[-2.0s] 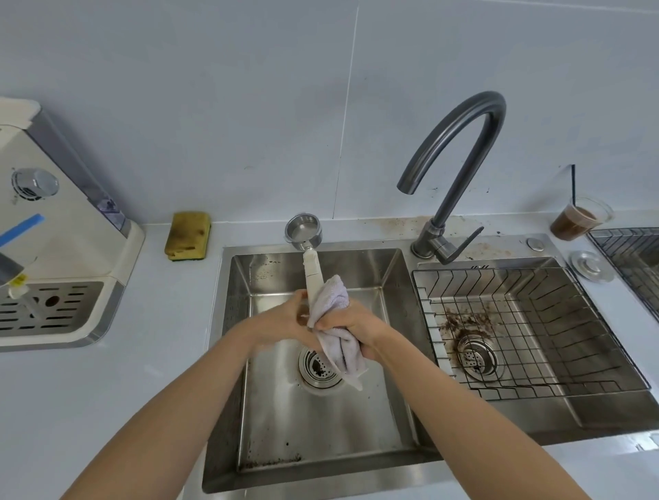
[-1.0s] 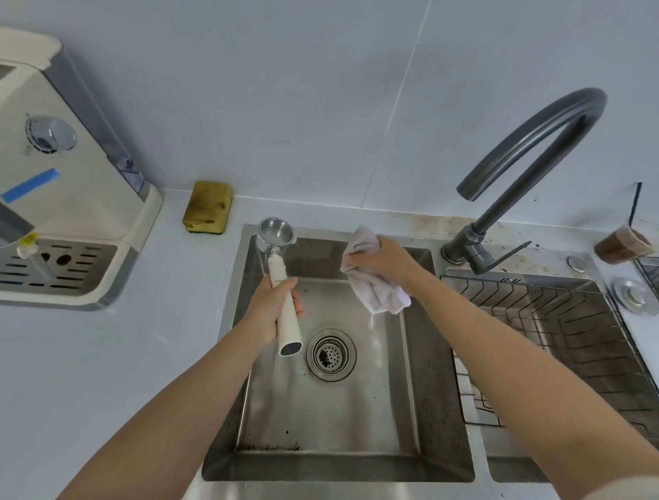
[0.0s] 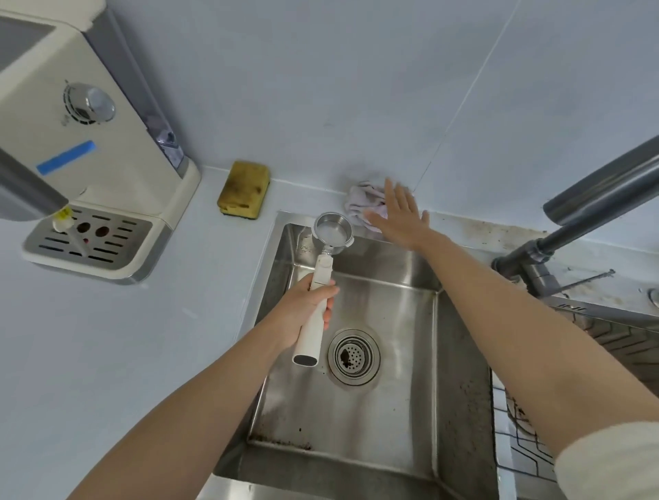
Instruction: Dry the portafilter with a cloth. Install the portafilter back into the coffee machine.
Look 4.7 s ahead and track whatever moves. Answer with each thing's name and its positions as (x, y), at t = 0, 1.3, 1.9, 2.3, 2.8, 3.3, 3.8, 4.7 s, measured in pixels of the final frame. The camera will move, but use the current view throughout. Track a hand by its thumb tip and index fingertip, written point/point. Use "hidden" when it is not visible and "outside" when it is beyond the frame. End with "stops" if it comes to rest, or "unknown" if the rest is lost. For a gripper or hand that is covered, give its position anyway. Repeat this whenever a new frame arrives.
portafilter with cream handle: (321, 277) (11, 361) outside outside outside outside (1, 198) outside
left hand: (340, 292)/(336, 288) (20, 388)/(7, 386) outside outside outside outside outside outside
right hand: (364, 211)/(387, 179) (28, 324)/(70, 271) outside outside outside outside outside outside

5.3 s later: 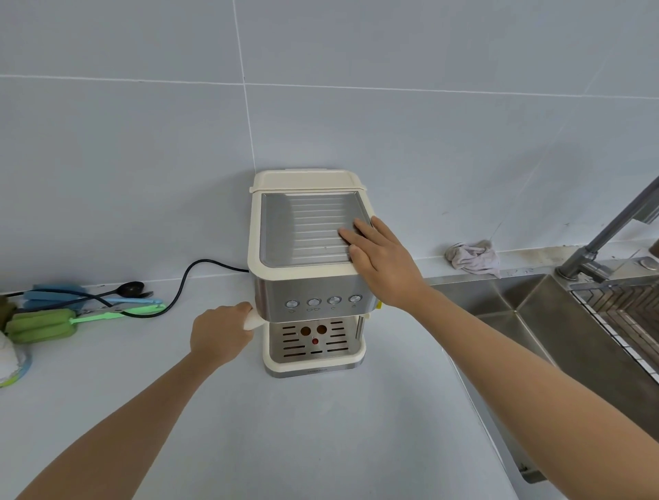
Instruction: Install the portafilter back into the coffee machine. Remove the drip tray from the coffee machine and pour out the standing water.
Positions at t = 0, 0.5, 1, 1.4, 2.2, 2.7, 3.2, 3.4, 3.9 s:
portafilter with cream handle: (253, 320) (263, 331) (260, 335) (266, 335) (308, 342) (320, 343) (320, 356) stops
left hand: (244, 316)/(245, 305) (256, 333)/(246, 323) (260, 359)/(269, 341) (263, 358)/(272, 337) (302, 373)/(300, 358) (319, 373)/(312, 361) (320, 345)/(320, 353) (297, 356)/(297, 364) (290, 389)/(252, 342)
right hand: (355, 244)/(339, 226) (355, 244)/(339, 226) (354, 245)/(339, 225) (354, 244)/(339, 225) (354, 242)/(343, 233) (365, 249)/(357, 249) (356, 254)/(357, 222) (383, 280)/(391, 253) (349, 373)/(374, 322)

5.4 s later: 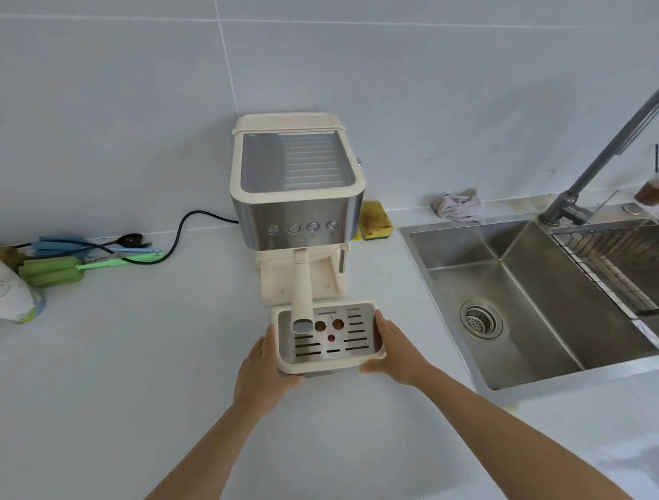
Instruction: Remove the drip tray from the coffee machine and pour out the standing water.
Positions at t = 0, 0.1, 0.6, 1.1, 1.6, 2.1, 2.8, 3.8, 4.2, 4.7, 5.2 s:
cream drip tray with red float: (328, 337) (343, 350) (403, 407) (406, 413) (410, 415) (410, 415) (410, 415) (410, 415) (410, 415) (410, 412) (434, 371)
slotted metal drip grate: (328, 332) (343, 345) (401, 401) (406, 407) (409, 411) (405, 406) (323, 412) (289, 448) stops
left hand: (304, 373)/(281, 320) (319, 390)/(295, 334) (386, 462)/(348, 394) (383, 471)/(348, 402) (409, 441)/(391, 392) (412, 446)/(396, 394) (324, 446)/(310, 398) (293, 488)/(272, 421) (380, 468)/(325, 390) (411, 476)/(364, 393) (415, 414)/(401, 345)
right hand: (354, 370)/(363, 313) (371, 383)/(374, 326) (440, 444)/(432, 374) (444, 451)/(442, 376) (426, 439)/(411, 390) (426, 440)/(407, 395) (343, 441)/(331, 397) (307, 467)/(291, 413) (411, 442)/(424, 355) (443, 458)/(454, 375) (459, 420)/(478, 346)

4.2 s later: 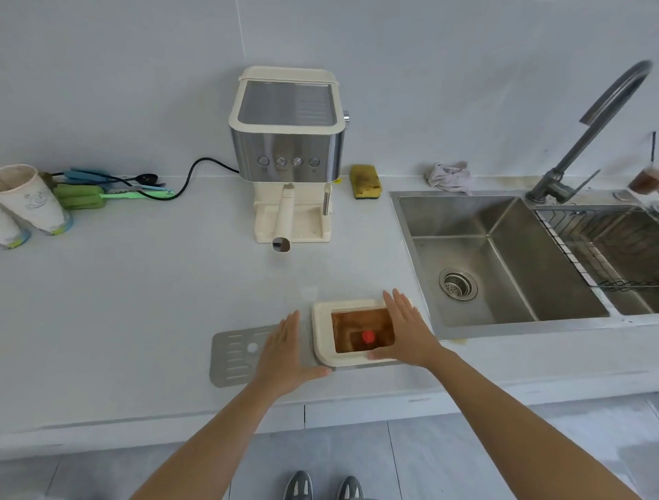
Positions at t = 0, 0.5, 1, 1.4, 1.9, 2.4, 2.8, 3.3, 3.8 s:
cream drip tray with red float: (364, 332) (366, 330) (389, 296) (436, 250) (483, 215) (500, 224) (499, 237) (496, 240) (493, 244)
left hand: (333, 364)/(296, 305) (355, 369)/(329, 311) (366, 324)/(362, 270) (411, 268)/(405, 220) (470, 231)/(452, 192) (493, 237)/(472, 205) (495, 245)/(474, 216) (496, 236)/(468, 213) (500, 222)/(468, 203)
right hand: (362, 349)/(384, 286) (389, 368)/(412, 309) (404, 335)/(432, 282) (452, 284)/(470, 246) (509, 239)/(510, 209) (526, 246)/(520, 223) (523, 255)/(516, 232) (520, 258)/(511, 249) (515, 260)/(504, 268)

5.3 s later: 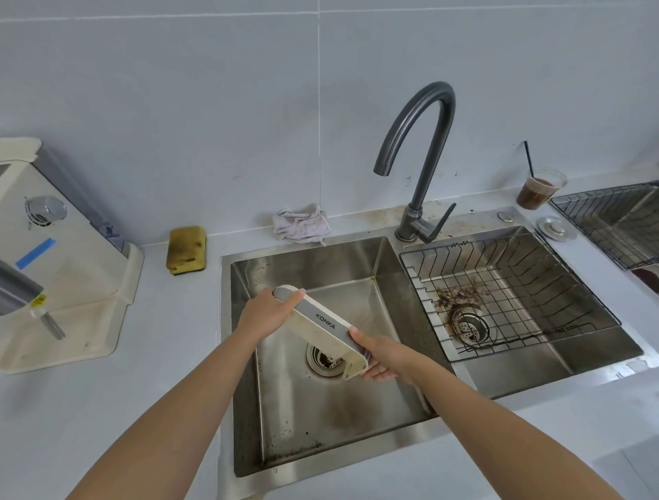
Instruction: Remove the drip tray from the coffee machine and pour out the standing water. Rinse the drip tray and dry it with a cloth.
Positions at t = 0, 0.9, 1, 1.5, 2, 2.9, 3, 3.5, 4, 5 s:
cream drip tray with red float: (321, 330) (356, 279) (357, 276) (347, 266) (340, 264) (334, 270) (334, 270) (342, 269) (367, 261) (413, 250)
dark metal faucet lever: (444, 220) (444, 220) (444, 220) (444, 221) (445, 221) (459, 212) stops
left hand: (302, 288)/(280, 294) (321, 286)/(324, 283) (322, 284)/(326, 279) (312, 272)/(317, 268) (307, 269)/(308, 266) (300, 277)/(302, 273) (299, 279)/(303, 273) (305, 275)/(310, 273) (321, 265)/(330, 264) (366, 252)/(373, 252)
right hand: (349, 327)/(351, 364) (391, 296)/(408, 253) (407, 263)/(421, 240) (441, 197)/(431, 212) (448, 215)/(443, 212) (420, 230)/(416, 235) (399, 245)/(396, 246) (386, 264)/(378, 251) (411, 257)/(402, 246) (460, 246)/(450, 236)

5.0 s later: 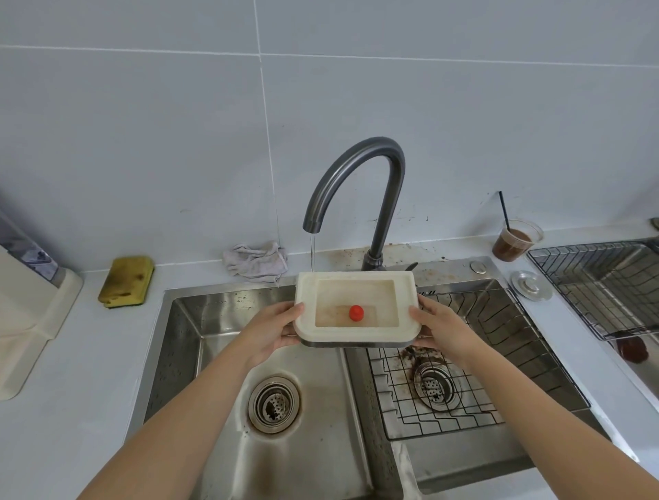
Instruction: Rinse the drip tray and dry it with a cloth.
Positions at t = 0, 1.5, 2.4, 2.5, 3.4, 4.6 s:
cream drip tray with red float: (356, 307) (343, 292) (309, 285) (311, 284) (338, 273) (297, 251)
left hand: (305, 306)/(312, 306) (291, 291)/(295, 279) (260, 269)/(265, 255) (264, 268)/(268, 253) (296, 255)/(293, 242) (250, 233)/(249, 215)
right hand: (408, 308)/(401, 294) (392, 302)/(391, 274) (355, 307)/(352, 287) (355, 310)/(353, 290) (379, 297)/(376, 281) (340, 279)/(343, 261)

